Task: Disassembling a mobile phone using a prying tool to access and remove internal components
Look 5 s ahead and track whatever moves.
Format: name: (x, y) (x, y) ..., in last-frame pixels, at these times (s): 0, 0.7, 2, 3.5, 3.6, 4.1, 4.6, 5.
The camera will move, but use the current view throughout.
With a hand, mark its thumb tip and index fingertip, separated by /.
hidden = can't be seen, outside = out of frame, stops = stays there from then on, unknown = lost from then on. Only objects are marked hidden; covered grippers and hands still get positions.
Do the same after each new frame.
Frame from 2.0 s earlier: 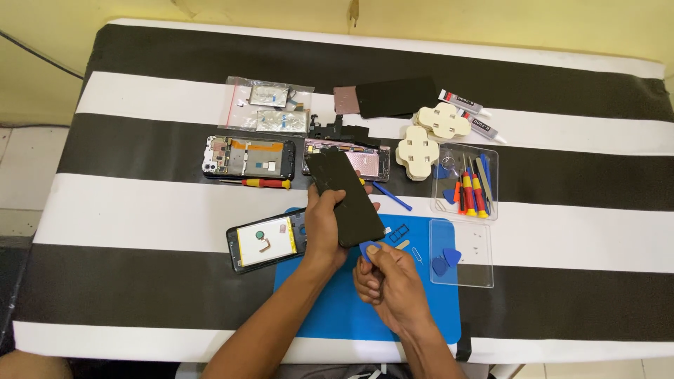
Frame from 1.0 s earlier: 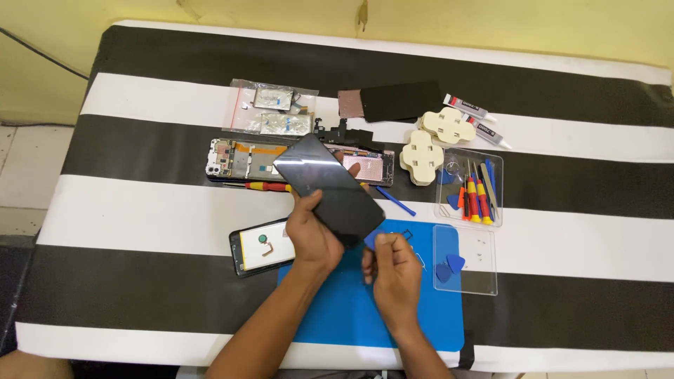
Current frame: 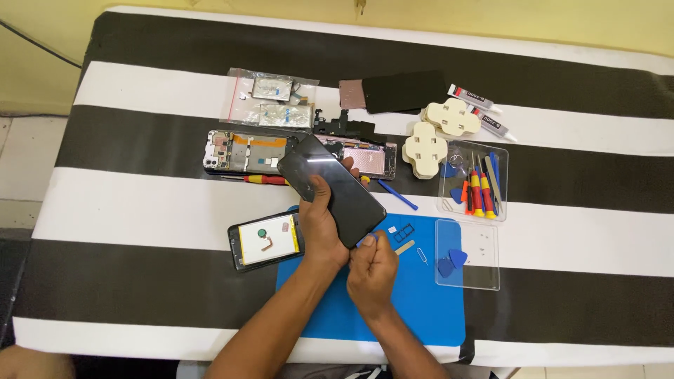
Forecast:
black smartphone with cracked screen: (333, 192) (329, 195) (324, 200) (336, 197) (347, 198) (345, 204) (348, 204) (353, 206)
blue triangular prying pick: (365, 241) (362, 246) (362, 249) (395, 234) (406, 225) (403, 231) (400, 231) (392, 230)
left hand: (314, 175)/(338, 163) (315, 175)/(342, 170) (301, 175)/(323, 167) (322, 203)/(320, 168) (312, 210)/(331, 165) (319, 200)/(324, 189) (322, 197)/(327, 184) (326, 198)/(328, 183)
right hand: (365, 237)/(360, 257) (366, 239)/(359, 262) (368, 241)/(357, 269) (404, 226)/(392, 249) (414, 216)/(406, 240) (410, 223)/(393, 240) (412, 226)/(394, 246) (404, 225)/(387, 244)

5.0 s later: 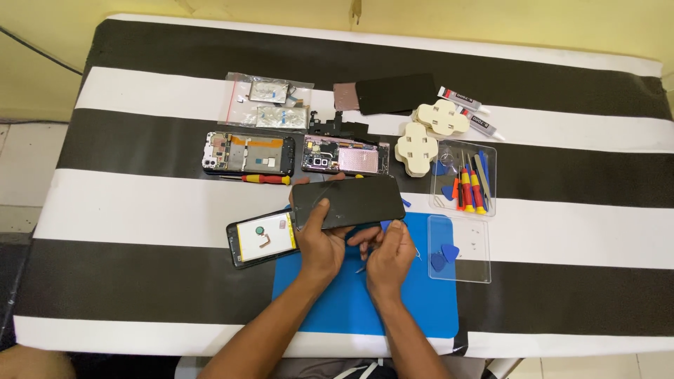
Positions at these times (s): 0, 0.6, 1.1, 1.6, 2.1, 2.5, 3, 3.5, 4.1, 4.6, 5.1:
black smartphone with cracked screen: (348, 202) (354, 203) (354, 204) (357, 202) (358, 204) (362, 205) (364, 203) (365, 201) (363, 206) (354, 213) (351, 222)
blue triangular prying pick: (385, 225) (374, 228) (362, 232) (358, 231) (354, 232) (351, 233) (345, 237) (339, 239) (330, 248) (334, 250) (335, 257)
left hand: (321, 195)/(323, 181) (330, 189)/(338, 187) (332, 189)/(336, 181) (315, 205)/(314, 176) (295, 193)/(319, 184) (300, 192)/(325, 186) (305, 189)/(330, 183) (307, 207)/(329, 197) (304, 198)/(336, 187) (305, 209)/(328, 194) (319, 253)/(324, 200)
right hand: (397, 220)/(380, 238) (382, 223)/(363, 246) (373, 227)/(357, 253) (369, 227)/(354, 252) (365, 229)/(348, 256) (363, 229)/(347, 257) (356, 231)/(339, 259) (348, 232)/(333, 260) (333, 243)/(328, 269) (340, 242)/(332, 269) (341, 249)/(334, 276)

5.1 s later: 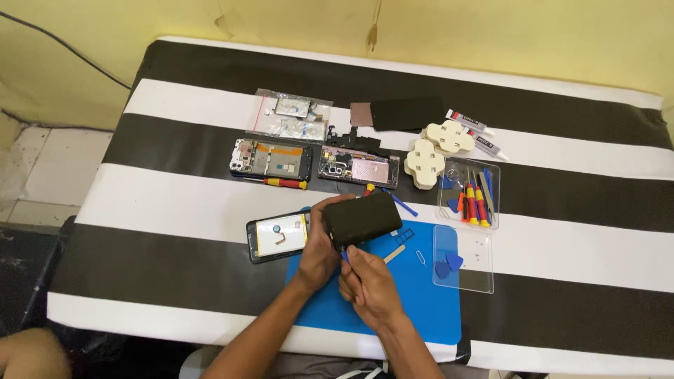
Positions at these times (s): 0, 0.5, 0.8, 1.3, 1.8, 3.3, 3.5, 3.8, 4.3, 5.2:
black smartphone with cracked screen: (362, 218) (357, 233) (358, 240) (346, 234) (351, 241) (338, 232) (340, 235) (336, 238) (330, 234) (331, 249)
blue triangular prying pick: (345, 255) (354, 271) (357, 278) (344, 281) (342, 285) hidden hidden hidden hidden (385, 301)
left hand: (333, 242)/(338, 199) (356, 256)/(331, 235) (362, 270)/(340, 229) (362, 253)/(322, 225) (365, 262)/(330, 229) (334, 199)/(328, 174) (336, 199)/(328, 178) (328, 202)/(332, 188) (318, 202)/(320, 189) (320, 210)/(335, 195)
right hand: (351, 247)/(343, 272) (359, 260)/(355, 288) (363, 269)/(356, 296) (350, 274)/(344, 301) (348, 277)/(347, 308) (386, 299)/(387, 267) (363, 298)/(361, 260) (356, 295)/(350, 264) (364, 284)/(357, 252) (383, 260)/(382, 241)

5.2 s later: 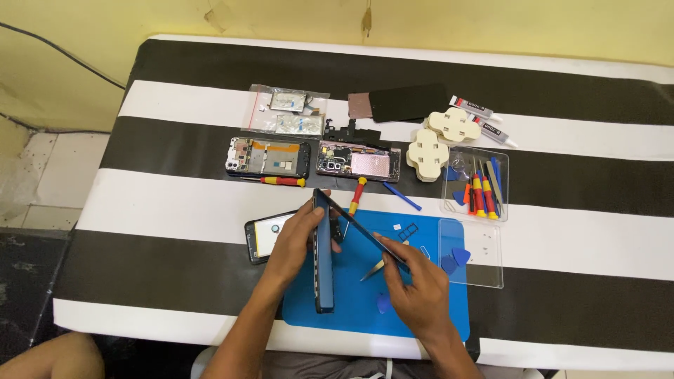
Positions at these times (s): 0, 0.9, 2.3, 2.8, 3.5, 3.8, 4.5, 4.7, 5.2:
black smartphone with cracked screen: (329, 248) (327, 246) (343, 239) (342, 240) (343, 241) (339, 240) (338, 241) (337, 249) (332, 271)
left hand: (316, 208)/(332, 191) (315, 197)/(350, 220) (310, 195)/(337, 170) (315, 195)/(342, 167) (314, 197)/(347, 166) (314, 197)/(346, 170) (309, 206)/(337, 167) (316, 217)/(351, 172) (338, 252)/(379, 245)
right hand: (384, 259)/(381, 239) (397, 241)/(402, 223) (370, 291)/(365, 268) (360, 298)/(358, 269) (357, 308)/(357, 275) (350, 310)/(353, 278) (351, 308)/(356, 270) (359, 296)/(371, 253) (360, 253)/(374, 230)

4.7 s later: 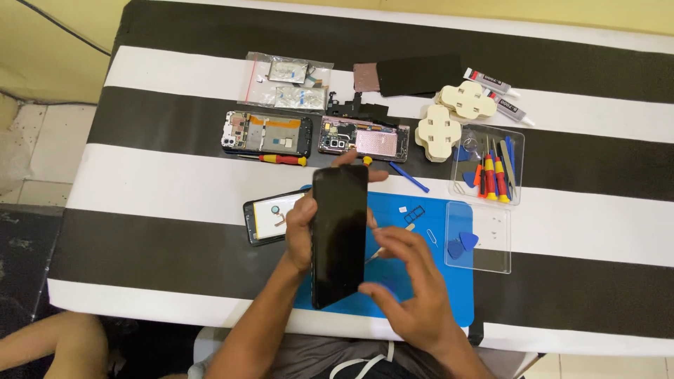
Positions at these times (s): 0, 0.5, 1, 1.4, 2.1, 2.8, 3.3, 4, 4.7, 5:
black smartphone with cracked screen: (339, 236) (334, 259) (335, 264) (340, 261) (349, 211) (340, 217) (340, 214) (338, 219) (321, 201) (321, 205)
blue triangular prying pick: (388, 286) (388, 286) (388, 286) (388, 286) (388, 286) (388, 286) (388, 286) (401, 272) (383, 242) (381, 253)
left hand: (318, 201)/(355, 152) (340, 239)/(384, 231) (339, 252)/(388, 219) (324, 226)/(377, 202) (337, 178)/(346, 155) (324, 185)/(337, 157) (341, 200)/(361, 176) (332, 212)/(361, 181) (310, 173)/(331, 158) (312, 175)/(331, 163)
right hand: (361, 283)/(376, 239) (364, 239)/(379, 216) (370, 246)/(386, 232) (381, 240)/(396, 216) (369, 264)/(371, 271) (367, 258)/(376, 278) (376, 246)/(376, 264) (390, 282)/(391, 276) (386, 248)/(382, 237) (384, 258)/(381, 246)

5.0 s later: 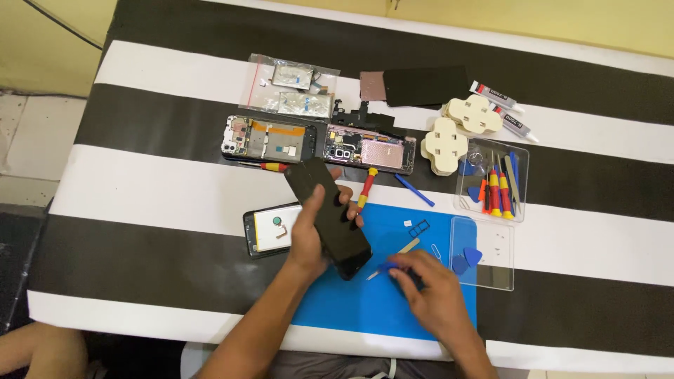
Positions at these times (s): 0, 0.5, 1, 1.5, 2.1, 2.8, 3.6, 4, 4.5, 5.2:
black smartphone with cracked screen: (329, 218) (355, 213) (356, 216) (337, 219) (345, 223) (350, 212) (374, 219) (379, 219) (369, 209) (371, 213)
left hand: (321, 188)/(339, 174) (395, 220)/(332, 182) (377, 219)/(345, 177) (333, 224)/(355, 171) (342, 231)/(371, 166) (387, 216)/(323, 169) (362, 221)/(368, 195) (357, 217)/(377, 194) (347, 214)/(359, 188) (339, 213)/(379, 191)
right hand: (391, 274)/(387, 260) (379, 283)/(378, 248) (372, 280)/(371, 251) (403, 276)/(402, 268) (381, 286)/(391, 263) (377, 278)/(382, 231) (391, 251)/(400, 218) (364, 237)/(369, 236) (358, 230)/(373, 208) (362, 234)/(365, 234)

